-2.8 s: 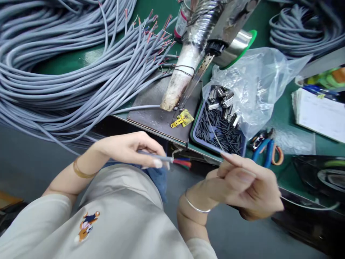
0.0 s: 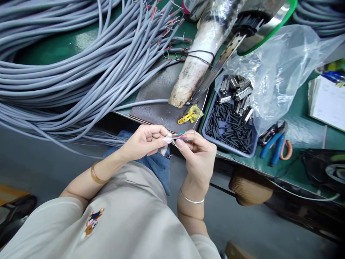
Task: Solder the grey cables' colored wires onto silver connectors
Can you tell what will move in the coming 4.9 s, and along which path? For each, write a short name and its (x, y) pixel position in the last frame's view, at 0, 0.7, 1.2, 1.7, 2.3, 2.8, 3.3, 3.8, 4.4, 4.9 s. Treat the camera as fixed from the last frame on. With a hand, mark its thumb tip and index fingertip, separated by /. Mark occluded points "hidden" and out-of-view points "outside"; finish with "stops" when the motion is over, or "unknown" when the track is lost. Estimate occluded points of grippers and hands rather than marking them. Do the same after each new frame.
left hand: (179, 143)/(168, 144) (180, 137)/(171, 142) (179, 136)/(168, 139) (179, 137)/(168, 137) (184, 149)/(172, 140) (176, 137)/(167, 135) (182, 145)/(171, 137) (183, 149)/(171, 139) (178, 146)/(172, 138) (177, 144)/(172, 139)
right hand: (173, 139)/(172, 139) (180, 138)/(177, 140) (189, 135)/(185, 134) (196, 135)/(190, 138) (182, 136)/(181, 139) (180, 136)/(179, 142) (178, 136)/(176, 138) (176, 137)/(177, 140) (178, 136)/(178, 138) (179, 137)/(180, 138)

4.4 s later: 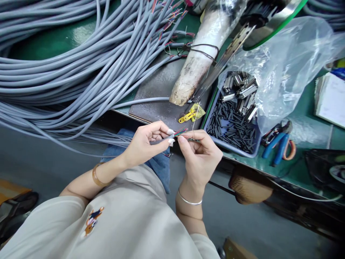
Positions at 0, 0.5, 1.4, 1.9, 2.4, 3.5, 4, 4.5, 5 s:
left hand: (178, 146)/(172, 137) (177, 144)/(172, 139) (177, 141)/(174, 136) (177, 144)/(172, 139) (177, 145)/(174, 141) (172, 145)/(165, 140) (182, 144)/(172, 145) (181, 153)/(170, 151) (174, 141)/(169, 144)
right hand: (179, 135)/(179, 137) (179, 136)/(180, 138) (180, 140)/(180, 141) (180, 137)/(181, 140) (182, 138)/(182, 140) (172, 137)/(172, 141) (175, 139)/(174, 142) (174, 141)/(171, 142) (175, 140)/(174, 144)

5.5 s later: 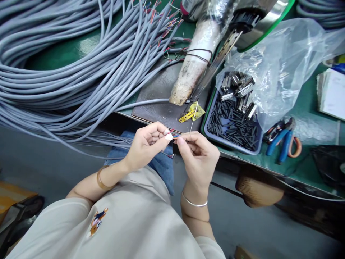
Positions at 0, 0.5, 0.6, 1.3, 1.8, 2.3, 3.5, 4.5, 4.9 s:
grey cable with colored wires: (169, 137) (169, 137) (168, 137) (137, 133) (153, 129) (164, 132) (162, 133) (166, 137) (164, 137)
thin solder wire piece: (194, 117) (193, 117) (193, 117) (201, 131) (191, 125) (197, 117) (196, 114) (193, 115) (191, 130)
left hand: (179, 139)/(168, 140) (176, 138)/(169, 140) (175, 138)/(169, 141) (139, 133)/(135, 135) (162, 129)/(151, 131) (173, 134)/(161, 133) (171, 135)/(159, 134) (173, 139)/(166, 136) (169, 137)/(164, 134)
right hand: (177, 138)/(176, 141) (176, 139)/(174, 140) (175, 138)/(174, 142) (205, 154)/(198, 146) (184, 140)/(188, 136) (173, 143)/(169, 131) (175, 137)/(172, 131) (173, 134)/(172, 139) (165, 148)/(160, 145)

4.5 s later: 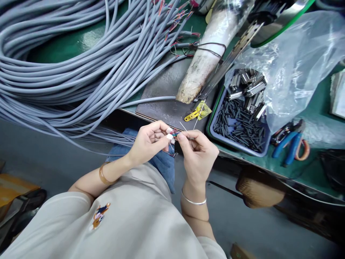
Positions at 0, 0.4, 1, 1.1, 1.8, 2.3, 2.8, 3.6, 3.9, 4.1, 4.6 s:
grey cable with colored wires: (170, 136) (169, 136) (170, 136) (170, 136) (172, 138) (184, 157) (154, 122) (158, 129) (164, 128) (169, 131) (174, 133)
silver connector: hidden hidden hidden hidden hidden hidden hidden (252, 104) (274, 117) (266, 148) (224, 137)
thin solder wire piece: (199, 114) (197, 129) (203, 113) (202, 113) (201, 112) (219, 127) hidden hidden hidden hidden hidden
left hand: (178, 138)/(171, 135) (175, 136)/(169, 132) (178, 142)/(171, 135) (180, 142)/(172, 136) (184, 144)/(172, 143) (183, 158)/(191, 162) (163, 121)/(153, 121) (164, 128)/(158, 130) (173, 131)/(166, 131) (177, 132)/(168, 132) (187, 134)/(173, 135)
right hand: (178, 133)/(176, 138) (169, 147)/(164, 144) (181, 136)/(179, 140) (181, 136)/(178, 141) (178, 137)/(176, 143) (214, 154)/(218, 149) (270, 105)/(265, 105) (251, 113)/(252, 116) (264, 126)/(264, 131) (269, 152)/(282, 162) (231, 136)/(238, 145)

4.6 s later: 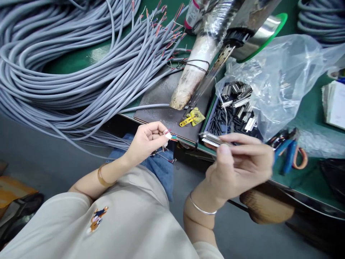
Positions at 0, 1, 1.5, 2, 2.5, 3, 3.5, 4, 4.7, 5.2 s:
grey cable with colored wires: (168, 136) (172, 129) (176, 124) (177, 122) (177, 124) (176, 121) (176, 122) (176, 121) (175, 119) (174, 122)
silver connector: (212, 140) (183, 129) (186, 124) (188, 121) (187, 124) (186, 121) (185, 122) stops
left hand: (179, 137)/(167, 138) (180, 129)/(172, 133) (181, 124)/(176, 128) (182, 122)/(175, 127) (184, 126)/(176, 128) (180, 123)/(174, 125) (180, 124)/(174, 127) (181, 123)/(174, 125) (180, 121)/(172, 124) (181, 124)/(170, 126)
right hand: (218, 139)/(224, 148) (190, 136)/(190, 139) (190, 135)/(191, 137) (189, 133)/(190, 134) (190, 133)/(192, 135) (187, 131)/(189, 133) (186, 133)/(188, 135) (186, 129)/(188, 131) (183, 127)/(187, 130) (182, 132)/(184, 134)

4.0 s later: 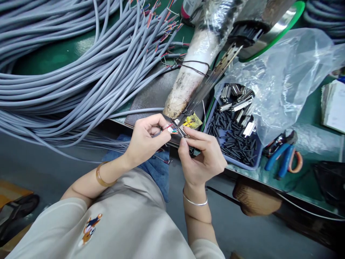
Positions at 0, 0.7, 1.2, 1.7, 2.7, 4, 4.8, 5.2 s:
grey cable with colored wires: (169, 129) (169, 128) (168, 131) (160, 145) (143, 154) (159, 144) (164, 131) (165, 130)
silver connector: (180, 129) (179, 128) (177, 129) (176, 144) (162, 147) (175, 138) (177, 128) (177, 127)
thin solder wire piece: (205, 115) (204, 115) (203, 116) hidden hidden (196, 123) (200, 118) (200, 118)
left hand: (175, 132)/(167, 134) (174, 130)/(164, 133) (175, 133)/(163, 136) (170, 154)/(168, 145) (143, 157)/(139, 157) (168, 149)/(163, 144) (174, 135)/(165, 136) (176, 133)/(167, 134)
right hand: (180, 138)/(182, 141) (177, 135)/(182, 140) (177, 141)/(179, 144) (180, 145)/(180, 146) (164, 159)/(166, 162) (179, 145)/(182, 147) (179, 141)/(181, 144) (181, 139)/(183, 144)

